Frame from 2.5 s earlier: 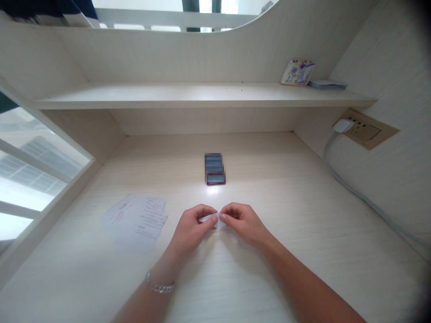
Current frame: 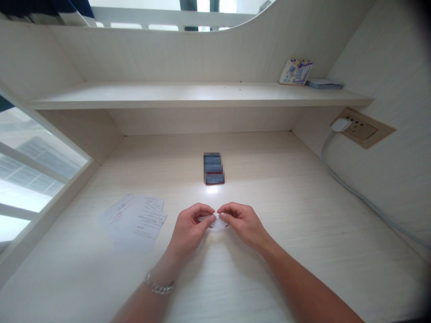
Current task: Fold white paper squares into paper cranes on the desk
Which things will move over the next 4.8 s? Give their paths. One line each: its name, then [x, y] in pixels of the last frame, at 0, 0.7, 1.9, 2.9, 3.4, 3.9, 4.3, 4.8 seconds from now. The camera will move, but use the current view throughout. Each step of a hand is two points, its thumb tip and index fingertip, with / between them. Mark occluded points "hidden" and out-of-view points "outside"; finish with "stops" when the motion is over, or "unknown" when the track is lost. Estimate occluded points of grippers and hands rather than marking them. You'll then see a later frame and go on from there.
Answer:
folded white paper (origami crane in progress): [217, 222] [217, 222] [215, 209] [217, 218] stops

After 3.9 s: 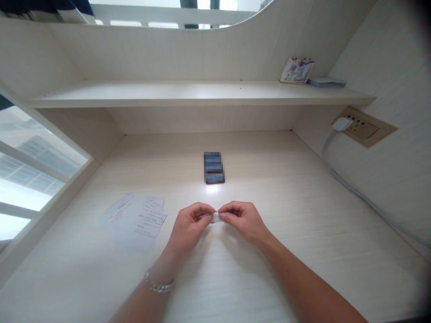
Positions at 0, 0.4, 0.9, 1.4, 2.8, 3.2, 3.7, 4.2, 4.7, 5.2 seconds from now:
folded white paper (origami crane in progress): [216, 217] [217, 216] [215, 219] [217, 224] [215, 209] [216, 216] [217, 208] [217, 209] [216, 206] [216, 205]

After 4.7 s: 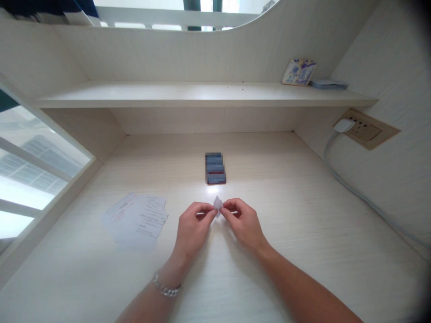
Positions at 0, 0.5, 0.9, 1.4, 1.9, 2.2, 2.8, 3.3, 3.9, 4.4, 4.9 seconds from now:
folded white paper (origami crane in progress): [218, 206] [218, 206] [217, 206] [218, 206] [219, 207] [221, 207] [221, 206] [221, 206] [221, 204] [224, 200] [224, 206]
left hand: [216, 211]/[215, 211] [217, 212]/[217, 210] [217, 211]/[218, 210] [217, 212]/[219, 210] [218, 214]/[221, 211] [219, 215]/[223, 212] [219, 214]/[222, 210] [219, 215]/[223, 211] [219, 216]/[223, 212] [221, 218]/[230, 209] [220, 215]/[223, 209]

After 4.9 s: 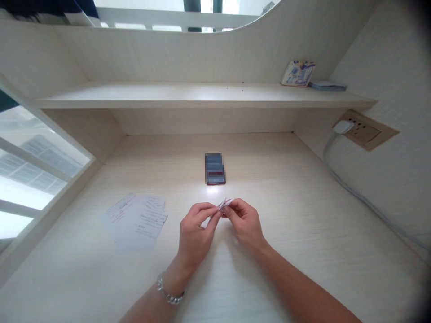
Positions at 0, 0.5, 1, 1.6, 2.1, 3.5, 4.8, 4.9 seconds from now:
folded white paper (origami crane in progress): [223, 206] [221, 207] [219, 210] [220, 213] [219, 219] [222, 225] stops
left hand: [219, 216]/[222, 210] [219, 214]/[220, 209] [218, 212]/[216, 206] [222, 216]/[217, 203] [224, 216]/[218, 206] [226, 227]/[221, 214] [225, 220]/[217, 209] [226, 220]/[218, 209]
right hand: [224, 208]/[223, 208] [223, 209]/[220, 208] [221, 211]/[218, 211] [221, 212]/[221, 211] [225, 209]/[222, 207] [233, 219]/[230, 216] [227, 209]/[228, 203] [227, 209]/[230, 204]

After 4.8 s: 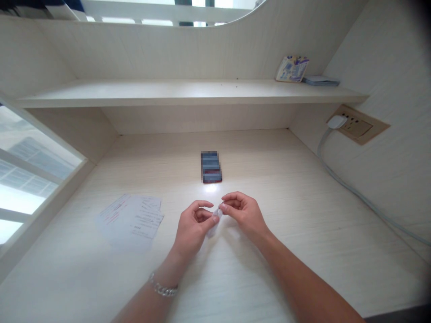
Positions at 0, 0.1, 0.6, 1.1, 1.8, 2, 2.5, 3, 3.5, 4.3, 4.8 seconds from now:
folded white paper (origami crane in progress): [215, 221] [216, 221] [218, 215] [219, 215] [217, 223] [217, 223] [217, 217] [219, 214] [213, 209] stops
left hand: [220, 218]/[213, 207] [221, 218]/[213, 207] [221, 217]/[216, 210] [223, 219]/[221, 214] [222, 218]/[218, 219] [222, 218]/[218, 219] [219, 215]/[213, 208] [221, 216]/[216, 206] [211, 210]/[204, 200] [214, 211]/[208, 204] [215, 212]/[211, 207]
right hand: [222, 207]/[223, 201] [222, 206]/[225, 202] [220, 217]/[221, 204] [220, 214]/[222, 205] [220, 213]/[224, 205] stops

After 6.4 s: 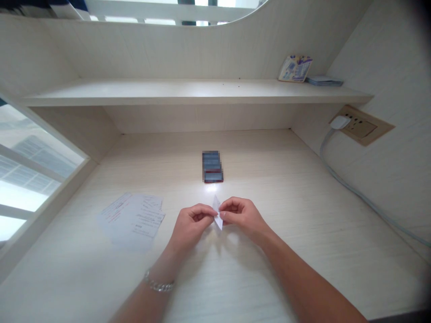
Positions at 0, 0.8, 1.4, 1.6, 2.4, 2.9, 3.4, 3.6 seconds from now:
folded white paper (origami crane in progress): [218, 214] [218, 216] [216, 214] [217, 213] [217, 210] [214, 202] [216, 211] [217, 214]
left hand: [215, 218]/[218, 216] [216, 216]/[215, 213] [216, 215]/[207, 209] [216, 215]/[206, 209] [215, 212]/[204, 207] [215, 211]/[214, 207] [216, 214]/[216, 209] [216, 215]/[217, 211]

